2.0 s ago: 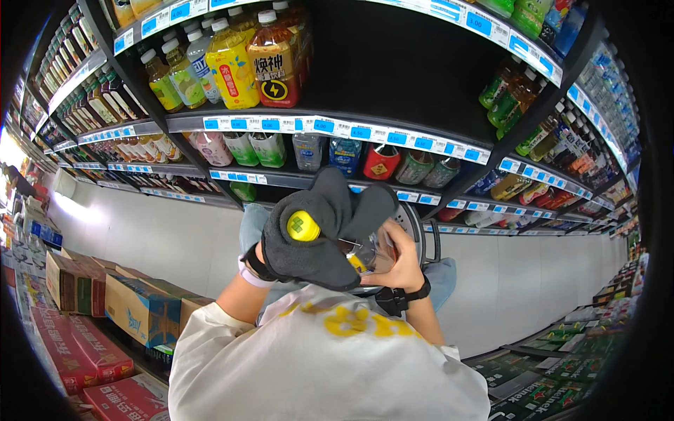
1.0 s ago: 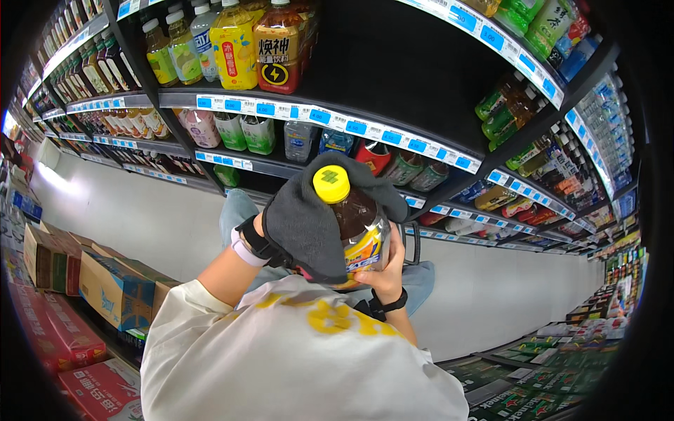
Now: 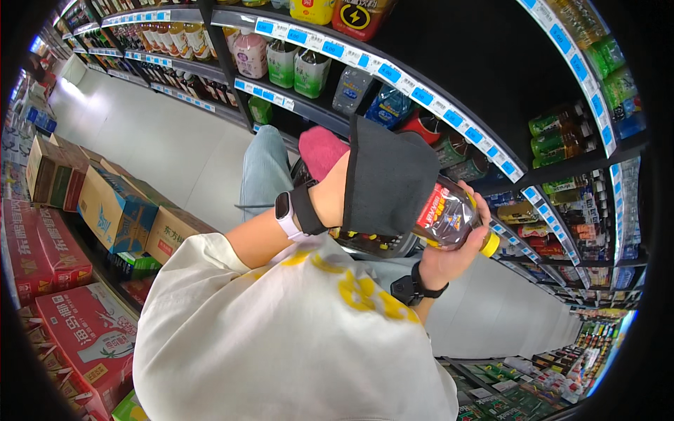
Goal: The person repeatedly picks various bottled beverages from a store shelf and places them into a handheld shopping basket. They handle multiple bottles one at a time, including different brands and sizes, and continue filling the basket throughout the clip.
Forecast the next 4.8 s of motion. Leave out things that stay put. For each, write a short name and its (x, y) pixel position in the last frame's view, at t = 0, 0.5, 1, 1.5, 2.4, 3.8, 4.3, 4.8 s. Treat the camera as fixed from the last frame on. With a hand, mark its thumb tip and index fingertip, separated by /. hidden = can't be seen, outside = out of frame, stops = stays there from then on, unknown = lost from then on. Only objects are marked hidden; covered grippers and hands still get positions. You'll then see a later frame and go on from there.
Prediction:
dark gray and pink cloth: (381, 179) (357, 199) (307, 193) (326, 183) (274, 169) (260, 198) (297, 197) (287, 202)
large iced tea bottle with yellow cap: (432, 208) (410, 216) (370, 229) (402, 193) (393, 223) (365, 237) stops
gold and red energy drink bottle: (361, 13) (361, 13) (361, 13) (361, 13) (361, 13) (361, 13) (361, 13) outside
left hand: (414, 208)/(421, 175) (396, 206)/(407, 173) (336, 201)/(345, 184) (321, 143)/(364, 159) (284, 187)/(287, 157) (239, 187)/(262, 176) (322, 205)/(321, 179) (298, 206)/(314, 180)
right hand: (487, 227)/(476, 194) (479, 263)/(473, 216) (446, 204)/(416, 178) (448, 196)/(440, 188) (427, 227)/(419, 241) (381, 232)/(386, 233) (382, 28)/(410, 2) outside

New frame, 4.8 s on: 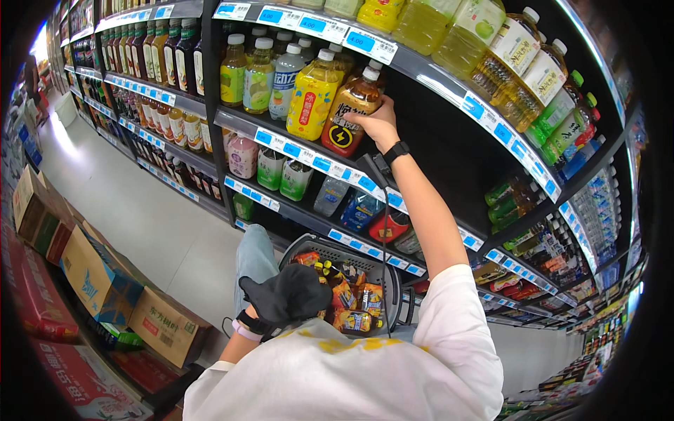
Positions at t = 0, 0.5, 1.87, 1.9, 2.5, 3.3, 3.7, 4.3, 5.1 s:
dark gray and pink cloth: (286, 295) (282, 296) (351, 291) (353, 289) (364, 288) (362, 296) (363, 299) (347, 289) (323, 292)
gold and red energy drink bottle: (352, 114) (379, 141) (390, 310) (393, 307) (391, 294) (378, 309) (375, 333) (372, 311) (406, 314)
left hand: (297, 298)/(308, 276) (311, 300)/(313, 271) (369, 278)/(373, 273) (370, 280)/(374, 274) (362, 329)/(378, 306) (377, 306)/(384, 298) (371, 303)/(383, 297) (362, 288)/(377, 288) (335, 288)/(335, 275)
right hand: (348, 114)/(369, 97) (368, 157)/(399, 126) (382, 323)/(373, 289) (371, 330)/(368, 295) (355, 330)/(399, 283) (359, 334)/(396, 295) (351, 350)/(373, 311) (355, 341)/(394, 295) (393, 323)/(407, 313)

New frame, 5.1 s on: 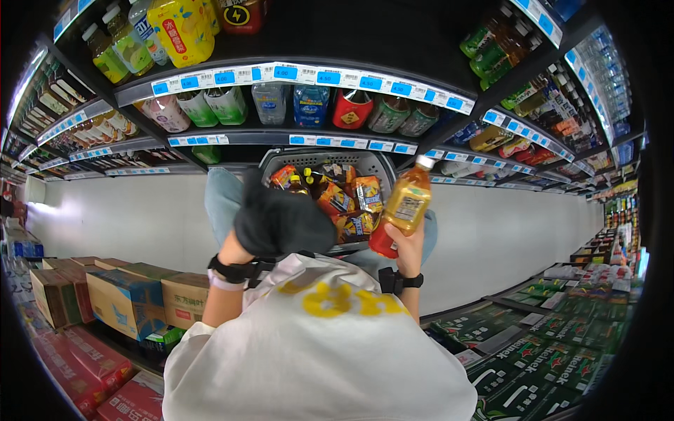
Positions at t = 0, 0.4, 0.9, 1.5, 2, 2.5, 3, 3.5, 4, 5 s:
dark gray and pink cloth: (282, 221) (235, 221) (237, 226) (268, 210) (226, 235) (222, 230) (242, 205) (294, 236) (306, 213) (271, 211)
gold and red energy drink bottle: (403, 208) (357, 192) (345, 184) stops
gold and red energy drink bottle: (240, 13) (240, 13) (240, 13) (240, 13) outside (264, 2) (318, 155) (345, 216) (348, 184) (307, 158)
left hand: (294, 212)/(291, 196) (274, 209)/(255, 208) (278, 217)/(270, 219) (287, 201)/(291, 196) (263, 240)/(251, 206) (255, 228)/(252, 211) (272, 193)/(270, 161) (330, 192)/(351, 186) (316, 179)/(332, 173) (291, 175)/(315, 157)
right hand: (388, 226)/(404, 207) (348, 193)/(347, 192) (331, 184)/(359, 189) (322, 118)/(315, 108) outside (252, 2)/outside (318, 196)/(329, 112) (331, 259)/(368, 184) (340, 248)/(350, 171) (324, 232)/(356, 156)

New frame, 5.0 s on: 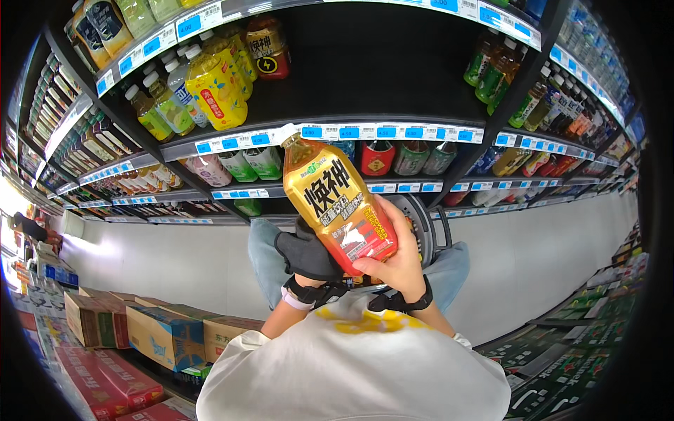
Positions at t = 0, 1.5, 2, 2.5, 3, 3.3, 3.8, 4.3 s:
dark gray and pink cloth: (307, 253) (254, 256) (274, 239) (232, 250) (242, 249) (256, 245) (250, 250) (249, 259)
gold and red energy drink bottle: (337, 205) (323, 270) (364, 241) (408, 233) (406, 227) (408, 227) (408, 224) (403, 221)
left hand: (323, 220)/(344, 204) (245, 254)/(261, 238) (218, 247)/(239, 219) (194, 264)/(214, 239) (201, 259)/(222, 234) (207, 252)/(230, 228) (218, 266)/(233, 239) (228, 262)/(244, 239)
right hand: (352, 266)/(376, 199) (352, 296)/(349, 238) (396, 260)/(381, 244) (417, 239)/(414, 239) (421, 231)/(413, 234) (415, 239)/(429, 241) (405, 238)/(415, 228) (299, 64)/(299, 54)

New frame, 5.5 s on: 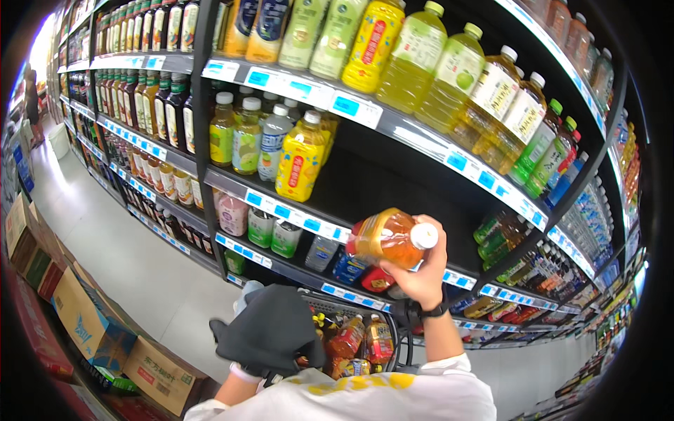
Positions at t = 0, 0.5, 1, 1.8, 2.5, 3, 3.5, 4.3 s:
dark gray and pink cloth: (271, 329) (335, 337) (342, 342) (339, 350) (328, 346) (295, 332) (272, 335) (299, 321)
gold and red energy drink bottle: (390, 238) (376, 351) (382, 359) (370, 324) (360, 328) (330, 357) (306, 364) (324, 363)
left hand: (294, 322)/(286, 293) (351, 330)/(368, 328) (361, 335)/(365, 329) (374, 369)/(377, 329) (321, 316)/(359, 311) (277, 324)/(307, 321) (254, 326)/(277, 332) (302, 317)/(311, 318)
right hand: (383, 261)/(418, 221) (362, 375)/(398, 328) (380, 393)/(390, 330) (369, 367)/(402, 320) (361, 371)/(393, 333) (345, 387)/(374, 350) (333, 390)/(332, 349) (345, 383)/(331, 359)

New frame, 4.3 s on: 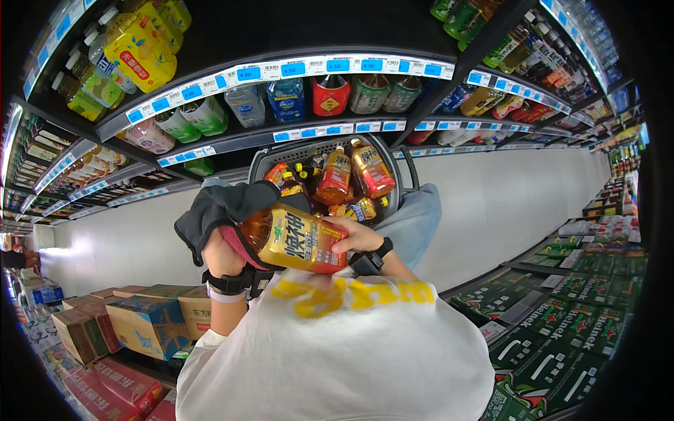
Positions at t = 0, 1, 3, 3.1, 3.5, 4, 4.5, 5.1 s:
dark gray and pink cloth: (221, 214) (212, 220) (206, 216) (206, 215) (210, 216) (204, 220) (196, 230) (196, 265)
gold and red energy drink bottle: (293, 238) (364, 220) (343, 224) (343, 224) (343, 224) (343, 224) (343, 224) hidden
yellow pear drink bottle: (139, 51) (139, 51) (139, 51) (139, 51) (139, 51) (139, 51) (139, 51) (155, 41)
left hand: (223, 206)/(232, 201) (174, 239)/(193, 206) (196, 205)/(214, 174) (194, 204)/(212, 174) (198, 205)/(216, 173) (208, 202)/(212, 175) (176, 229)/(200, 186) (216, 250)/(191, 228)
right hand: (329, 252)/(307, 224) (361, 218)/(352, 215) (363, 367)/outside (379, 356)/outside unknown

